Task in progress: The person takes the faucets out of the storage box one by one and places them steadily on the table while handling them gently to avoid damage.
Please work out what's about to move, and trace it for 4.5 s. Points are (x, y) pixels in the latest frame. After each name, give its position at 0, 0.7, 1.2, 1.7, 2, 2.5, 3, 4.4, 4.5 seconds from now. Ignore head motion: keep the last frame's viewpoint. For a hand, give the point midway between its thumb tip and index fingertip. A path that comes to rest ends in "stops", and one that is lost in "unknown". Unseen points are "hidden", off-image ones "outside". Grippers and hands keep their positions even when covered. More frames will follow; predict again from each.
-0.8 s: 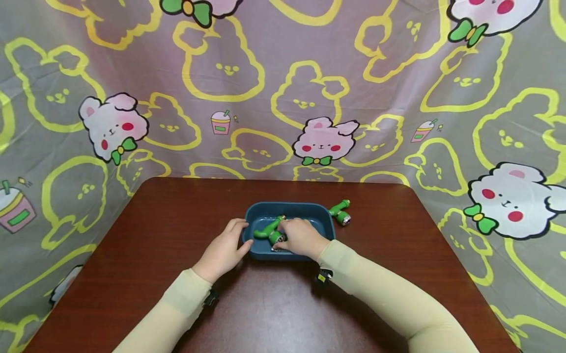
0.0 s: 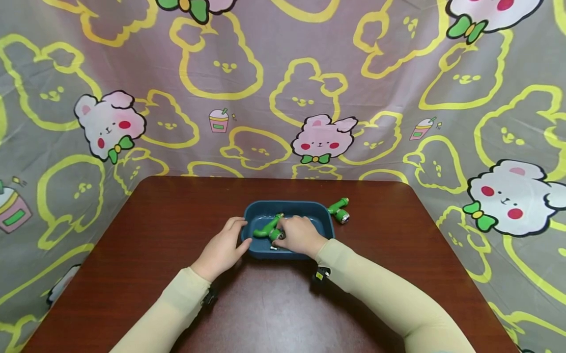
green plastic faucet: (271, 228) (273, 227) (274, 227) (278, 223) (281, 220) (288, 211) (298, 206) (338, 195) (340, 195)
right hand: (275, 238) (278, 231) (278, 229) (281, 226) (284, 223) (293, 214) (303, 208) (344, 198) (347, 197)

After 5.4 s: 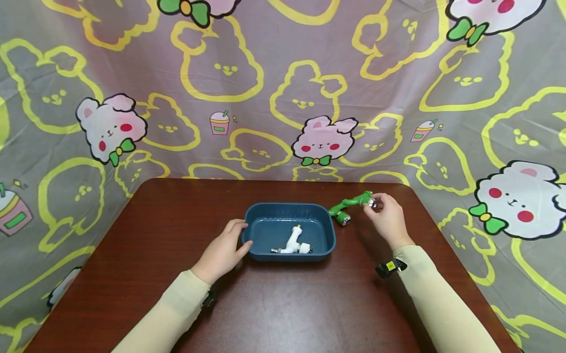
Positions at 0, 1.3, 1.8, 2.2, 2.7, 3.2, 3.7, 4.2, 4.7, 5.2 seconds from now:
right hand: (369, 202) (373, 209) (372, 210) (370, 211) (367, 211) (366, 212) (366, 215) (365, 216) (365, 214) (366, 207)

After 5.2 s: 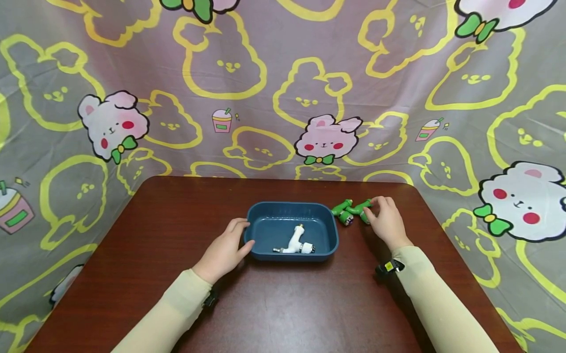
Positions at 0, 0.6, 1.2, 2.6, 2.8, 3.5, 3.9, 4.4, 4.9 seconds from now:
right hand: (369, 207) (360, 203) (334, 213) (305, 235) (303, 241) (301, 247) stops

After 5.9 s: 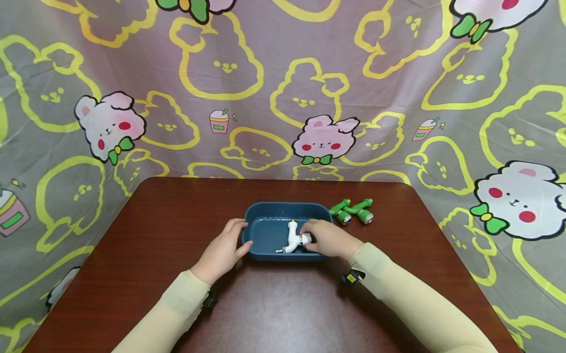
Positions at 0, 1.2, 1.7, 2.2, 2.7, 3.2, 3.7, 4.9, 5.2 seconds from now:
white plastic faucet: (294, 239) (294, 235) (298, 227) (307, 219) (323, 215) (337, 216) (352, 220) (366, 227) (365, 230)
right hand: (301, 242) (299, 234) (304, 227) (315, 220) (331, 218) (344, 219) (358, 224) (373, 230) (372, 232)

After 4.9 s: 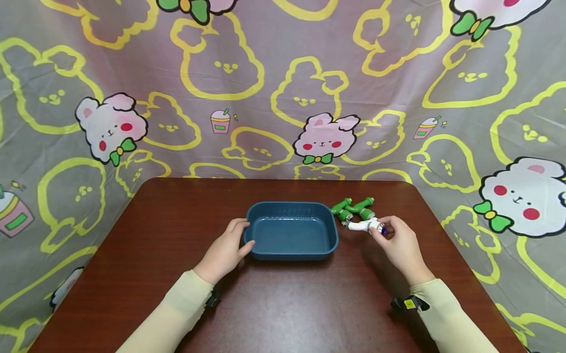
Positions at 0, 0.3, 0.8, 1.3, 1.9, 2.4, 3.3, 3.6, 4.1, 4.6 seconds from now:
white plastic faucet: (368, 226) (367, 229) (364, 233) (362, 234) (360, 235) stops
right hand: (375, 228) (374, 231) (370, 235) (368, 237) (366, 242) (366, 245) stops

